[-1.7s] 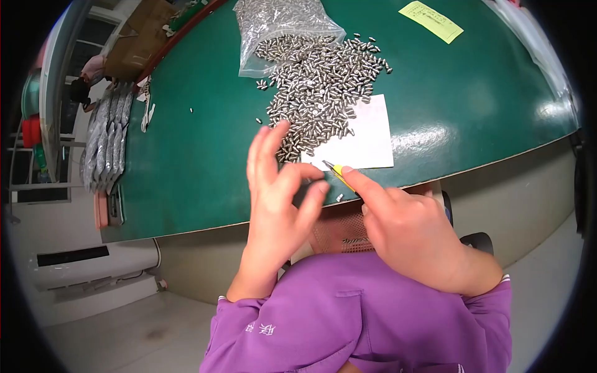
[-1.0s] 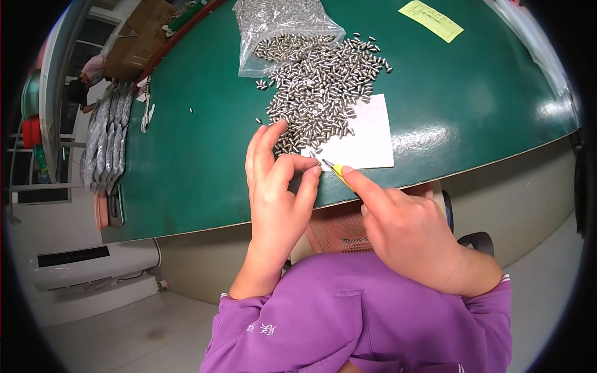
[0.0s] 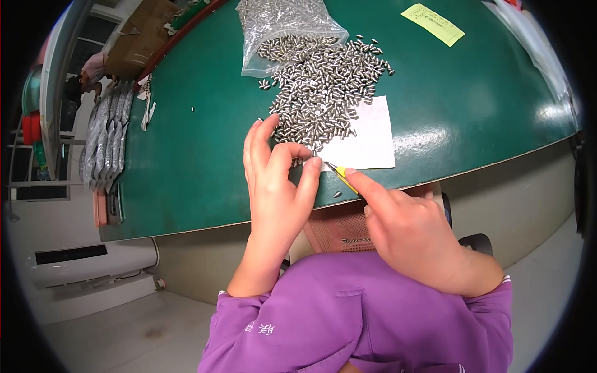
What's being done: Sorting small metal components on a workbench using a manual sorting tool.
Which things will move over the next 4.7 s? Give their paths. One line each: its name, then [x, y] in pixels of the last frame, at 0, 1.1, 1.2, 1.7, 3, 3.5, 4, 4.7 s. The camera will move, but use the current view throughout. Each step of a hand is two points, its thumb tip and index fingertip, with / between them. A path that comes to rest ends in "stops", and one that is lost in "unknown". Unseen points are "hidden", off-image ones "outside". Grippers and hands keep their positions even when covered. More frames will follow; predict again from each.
yellow utility knife: [345, 175] [344, 175] [344, 175] [367, 171] [351, 171] stops
small metal pellet: [313, 154] [324, 165] [323, 164] hidden hidden hidden hidden hidden
left hand: [312, 162]/[302, 156] [315, 168]/[311, 167] [315, 168]/[312, 167] [330, 188]/[324, 179] [328, 184]/[324, 177] [315, 164]/[312, 160] [316, 167]/[312, 165] [317, 167]/[313, 166]
right hand: [373, 216]/[352, 173] [375, 215]/[351, 173] [375, 215]/[350, 174] [393, 203]/[372, 164] [381, 209]/[357, 171] [375, 213]/[357, 171] [373, 217]/[354, 173] [382, 213]/[352, 173]

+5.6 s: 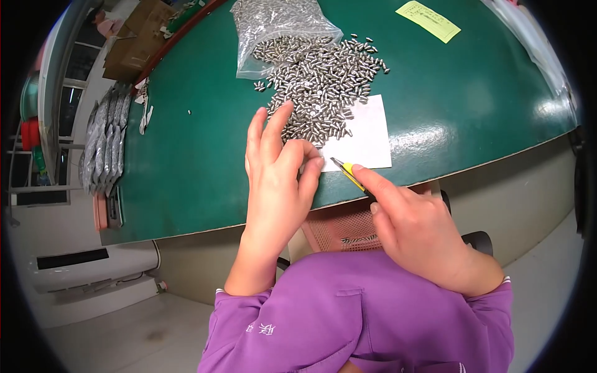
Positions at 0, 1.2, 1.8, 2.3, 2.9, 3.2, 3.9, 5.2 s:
yellow utility knife: [352, 173] [346, 174] [344, 172] [349, 172] [344, 171] [343, 169] [351, 173] [335, 169]
small metal pellet: [321, 155] [325, 161] [329, 172] hidden hidden hidden hidden hidden
left hand: [313, 159]/[309, 155] [316, 165]/[312, 164] [320, 177]/[317, 175] [314, 155]/[311, 150] [317, 164]/[311, 165] [318, 164]/[311, 165] [310, 165]/[315, 158] [308, 163]/[305, 163]
right hand: [383, 210]/[360, 170] [378, 215]/[355, 174] [380, 214]/[353, 175] [382, 210]/[359, 171] [376, 214]/[352, 172] [379, 212]/[350, 172] [383, 213]/[357, 170] [373, 210]/[342, 171]

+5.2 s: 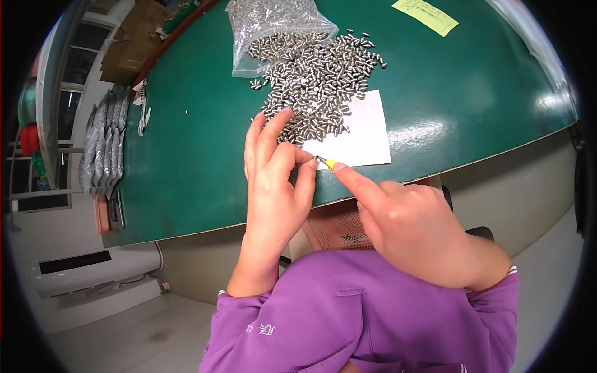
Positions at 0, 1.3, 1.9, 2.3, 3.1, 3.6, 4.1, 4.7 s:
yellow utility knife: [334, 167] [341, 169] [347, 168] [344, 167] [349, 169] [343, 171] stops
small metal pellet: hidden hidden [305, 144] [321, 156] hidden hidden hidden hidden
left hand: [307, 162]/[303, 161] [310, 162]/[305, 163] [302, 150]/[296, 146] [311, 160]/[308, 157] [313, 168]/[309, 161] [313, 163]/[307, 160] [316, 166]/[309, 167] [316, 167]/[310, 169]
right hand: [374, 208]/[341, 170] [374, 208]/[349, 167] [381, 204]/[354, 165] [381, 207]/[352, 166] [382, 204]/[356, 165] [376, 211]/[354, 169] [374, 218]/[353, 174] [383, 213]/[350, 172]

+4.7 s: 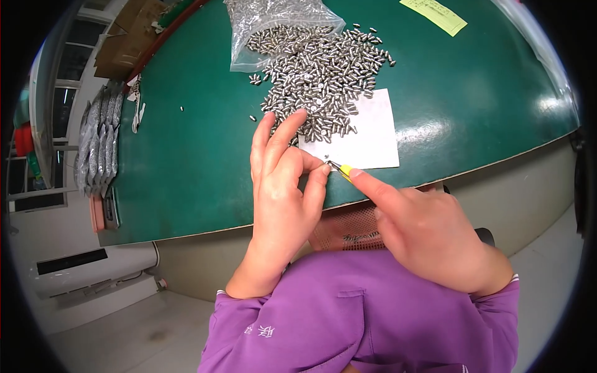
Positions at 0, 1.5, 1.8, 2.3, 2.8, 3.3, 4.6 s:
small metal pellet: hidden hidden hidden hidden hidden [312, 150] [320, 160]
left hand: [319, 166]/[312, 169] [315, 167]/[311, 164] [315, 167]/[312, 166] [314, 164]/[309, 157] [308, 160]/[305, 151] [308, 157]/[302, 152] [310, 164]/[308, 161]
right hand: [387, 215]/[355, 174] [378, 218]/[357, 174] [386, 213]/[355, 175] [386, 210]/[366, 169] [388, 209]/[364, 168] [388, 210]/[362, 169] [380, 213]/[348, 173]

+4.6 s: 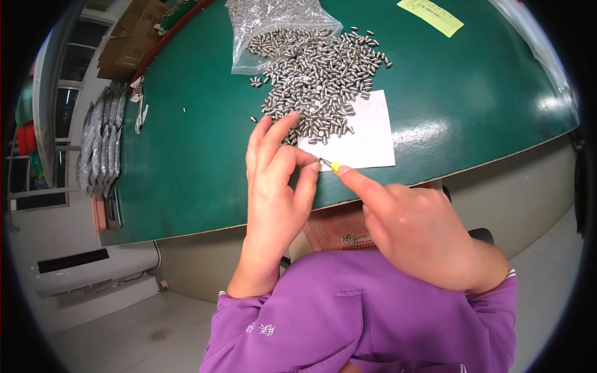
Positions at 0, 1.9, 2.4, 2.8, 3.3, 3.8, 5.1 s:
yellow utility knife: [339, 170] [347, 167] [342, 162] [358, 165] [354, 168] [347, 172] [347, 167]
left hand: [309, 164]/[308, 162] [312, 159]/[311, 155] [312, 157]/[310, 155] [314, 145]/[309, 140] [308, 158]/[303, 152] [307, 165]/[303, 159] [299, 152]/[296, 146]
right hand: [378, 212]/[346, 173] [379, 209]/[355, 168] [380, 207]/[351, 167] [389, 203]/[367, 163] [385, 207]/[362, 165] [382, 209]/[357, 170] [379, 206]/[354, 163]

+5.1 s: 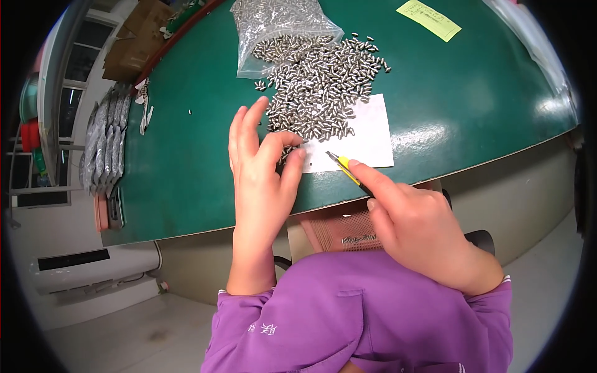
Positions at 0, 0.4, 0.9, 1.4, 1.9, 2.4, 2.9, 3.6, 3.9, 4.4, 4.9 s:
yellow utility knife: [348, 168] [348, 168] [343, 166] [359, 164] [351, 168] [345, 163] [360, 162] [360, 165] [360, 165] [351, 169] [349, 166]
small metal pellet: [304, 143] [322, 156] [322, 155] hidden hidden hidden hidden hidden hidden hidden hidden
left hand: [302, 153]/[298, 148] [311, 157]/[309, 153] [313, 159]/[309, 157] [314, 154]/[311, 147] [317, 157]/[314, 153] [316, 157]/[314, 155] [322, 146]/[314, 141] [320, 152]/[323, 144] [315, 153]/[316, 145] [319, 157]/[315, 154] [321, 158]/[314, 157]
right hand: [379, 206]/[355, 164] [380, 207]/[356, 165] [378, 206]/[350, 166] [387, 202]/[366, 162] [383, 207]/[361, 166] [382, 203]/[354, 165] [390, 199]/[369, 158] [389, 202]/[368, 162] [389, 203]/[367, 163] [383, 210]/[361, 168] [382, 210]/[357, 167]

